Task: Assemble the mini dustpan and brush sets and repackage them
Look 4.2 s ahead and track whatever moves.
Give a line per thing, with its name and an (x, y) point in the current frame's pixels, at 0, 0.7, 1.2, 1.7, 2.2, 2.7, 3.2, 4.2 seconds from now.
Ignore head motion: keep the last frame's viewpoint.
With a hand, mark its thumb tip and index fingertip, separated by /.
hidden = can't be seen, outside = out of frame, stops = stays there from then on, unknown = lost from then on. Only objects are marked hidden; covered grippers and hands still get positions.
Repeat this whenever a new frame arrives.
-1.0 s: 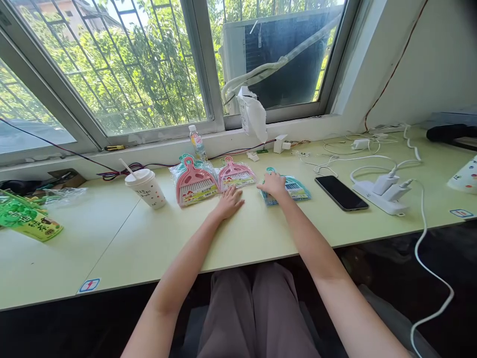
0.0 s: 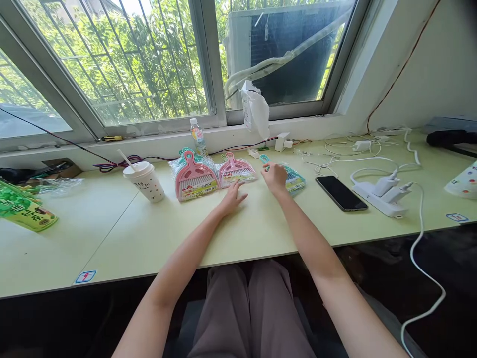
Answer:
teal mini dustpan: (288, 179) (255, 181) (243, 168) (236, 170) (236, 169) (237, 171) (237, 173) (242, 182)
teal mini brush: (288, 177) (255, 180) (244, 167) (238, 169) (236, 168) (237, 170) (236, 172) (241, 180)
colorful paper label: (294, 184) (265, 187) (255, 173) (248, 173) (247, 173) (246, 174) (245, 177) (252, 180)
clear plastic bag: (288, 178) (256, 181) (243, 165) (235, 167) (235, 166) (235, 167) (235, 169) (235, 176)
left hand: (247, 194)/(247, 183) (240, 180)/(244, 184) (235, 179)/(234, 175) (227, 179)/(223, 176) (221, 175)/(222, 173) (220, 174)/(224, 173) (220, 172)/(224, 173) (226, 174)/(222, 174)
right hand: (266, 170)/(264, 167) (241, 178)/(234, 169) (237, 182)/(226, 164) (255, 167)/(252, 159) (254, 165)/(254, 164) (251, 164)/(252, 167) (246, 170)/(249, 166) (250, 173)/(248, 165)

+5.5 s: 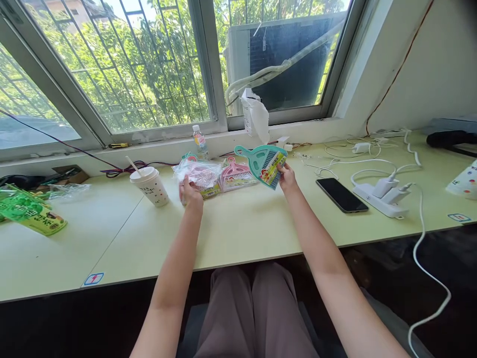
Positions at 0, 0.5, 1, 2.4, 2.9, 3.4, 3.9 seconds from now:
teal mini dustpan: (265, 164) (263, 166) (264, 167) (262, 169) (261, 169) (262, 170) (251, 172)
teal mini brush: (264, 162) (263, 164) (263, 165) (261, 168) (261, 168) (261, 169) (250, 170)
colorful paper label: (272, 168) (272, 170) (272, 171) (270, 173) (270, 172) (270, 173) (259, 174)
clear plastic bag: (199, 173) (216, 176) (219, 179) (190, 165) (192, 163) (186, 168) (186, 171)
left hand: (187, 174)/(189, 175) (196, 171)/(203, 177) (205, 171)/(208, 177) (195, 176)/(193, 174) (193, 176)/(197, 171) (190, 177)/(197, 172) (231, 177)/(231, 176)
right hand: (276, 164)/(279, 162) (275, 166)/(278, 163) (275, 167)/(278, 164) (273, 169)/(275, 165) (272, 169)/(275, 166) (272, 170)/(275, 166) (261, 169)/(264, 167)

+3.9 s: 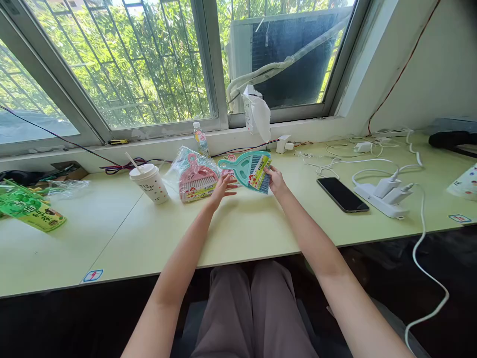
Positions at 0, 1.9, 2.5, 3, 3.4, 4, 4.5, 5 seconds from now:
teal mini dustpan: (251, 170) (245, 196) (249, 198) (254, 205) (258, 204) (264, 202) stops
teal mini brush: (250, 168) (243, 194) (291, 185) (296, 188) (267, 186) (264, 200) stops
colorful paper label: (259, 172) (298, 177) stops
left hand: (232, 176)/(232, 174) (231, 177)/(235, 179) (234, 185)/(234, 194) (238, 190)/(229, 201) (237, 193)/(235, 204) (247, 199)/(242, 195) (236, 195)/(245, 193) (235, 194)/(243, 193)
right hand: (262, 168)/(264, 165) (237, 183)/(240, 183) (287, 171)/(291, 171) (287, 180)/(291, 177) (259, 177)/(259, 175) (251, 197)/(249, 194) stops

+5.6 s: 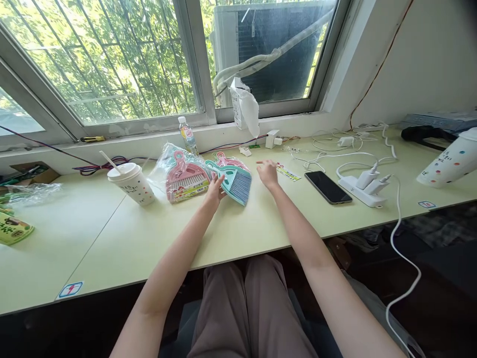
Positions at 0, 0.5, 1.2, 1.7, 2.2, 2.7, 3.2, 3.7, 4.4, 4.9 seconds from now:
teal mini dustpan: (234, 183) (228, 177) (224, 175) (233, 177) (232, 183) (228, 172) (222, 171) (229, 166) (232, 166) (232, 170)
teal mini brush: (234, 182) (228, 176) (224, 174) (233, 177) (230, 180) (227, 170) (221, 169) (228, 164) (230, 164) (230, 168)
colorful paper label: (287, 173) (254, 175) (266, 176) (260, 163) (235, 191) (234, 176) (231, 175) (237, 169) (239, 168) (239, 172)
clear plastic bag: (170, 167) (170, 167) (170, 167) (170, 167) (170, 167) (170, 167) (170, 167) (173, 167) (183, 168) (190, 174)
left hand: (226, 176)/(224, 175) (223, 180)/(216, 177) (222, 181)/(213, 171) (223, 181)/(221, 173) (229, 182)/(227, 178) (227, 181)/(217, 166) (222, 178)/(212, 170) (196, 170)/(193, 162) (179, 178)/(188, 172) (179, 180)/(190, 179)
right hand: (257, 166)/(255, 165) (260, 178)/(259, 177) (266, 181)/(268, 175) (259, 157)/(257, 159) (232, 184)/(230, 183) (248, 157)/(250, 151) (229, 176)/(230, 172) (239, 170)/(239, 167) (241, 170)/(240, 165) (241, 174)/(241, 169)

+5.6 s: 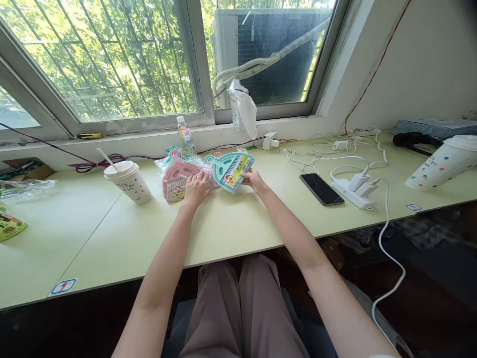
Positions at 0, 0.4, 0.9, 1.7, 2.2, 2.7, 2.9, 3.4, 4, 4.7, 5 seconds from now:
teal mini dustpan: (231, 171) (231, 171) (229, 173) (221, 178) (223, 171) (221, 166) (221, 171) (220, 172) (221, 167) stops
teal mini brush: (230, 169) (230, 169) (228, 171) (220, 177) (221, 169) (220, 164) (220, 169) (218, 170) (219, 165) stops
colorful paper label: (238, 173) (238, 173) (236, 174) (230, 178) (232, 173) stops
clear plastic bag: (192, 171) (190, 163) (189, 170) (197, 160) (197, 147) (178, 149) (183, 165) (197, 161) (214, 156) (214, 157) (212, 161)
left hand: (209, 187)/(210, 173) (198, 179)/(209, 181) (198, 176)/(196, 170) (187, 179)/(195, 165) (199, 175)/(207, 164) (176, 168)/(141, 170) (176, 176)/(152, 165) unknown
right hand: (240, 174)/(240, 170) (240, 174)/(240, 171) (238, 176)/(239, 173) (231, 180)/(231, 174) (233, 175)/(234, 170) stops

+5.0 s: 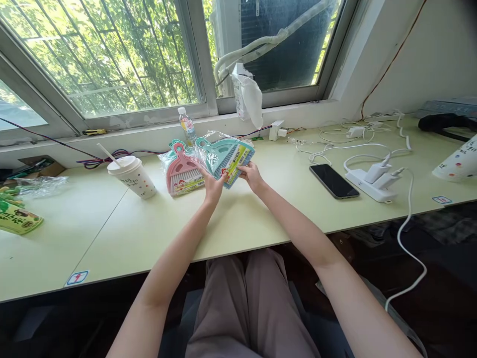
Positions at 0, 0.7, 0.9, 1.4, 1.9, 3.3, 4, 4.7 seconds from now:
teal mini dustpan: (227, 160) (227, 162) (226, 163) (220, 170) (218, 171) (227, 156) stops
teal mini brush: (226, 158) (225, 159) (225, 160) (218, 165) (216, 166) (226, 154) stops
colorful paper label: (234, 163) (233, 165) (231, 166) (228, 169) (225, 171) (235, 161) stops
clear plastic bag: (215, 153) (216, 155) (214, 157) (210, 165) (209, 167) (225, 149) stops
left hand: (229, 170)/(205, 155) (218, 173)/(221, 173) (219, 175)/(223, 173) (224, 170)/(221, 159) (223, 170)/(220, 159) (221, 162)/(220, 160) (218, 165)/(223, 165) (224, 169)/(218, 165)
right hand: (236, 166)/(240, 161) (233, 169)/(236, 164) (230, 170)/(233, 166) (223, 173)/(225, 168) (221, 175)/(223, 170) (235, 160)/(239, 159) stops

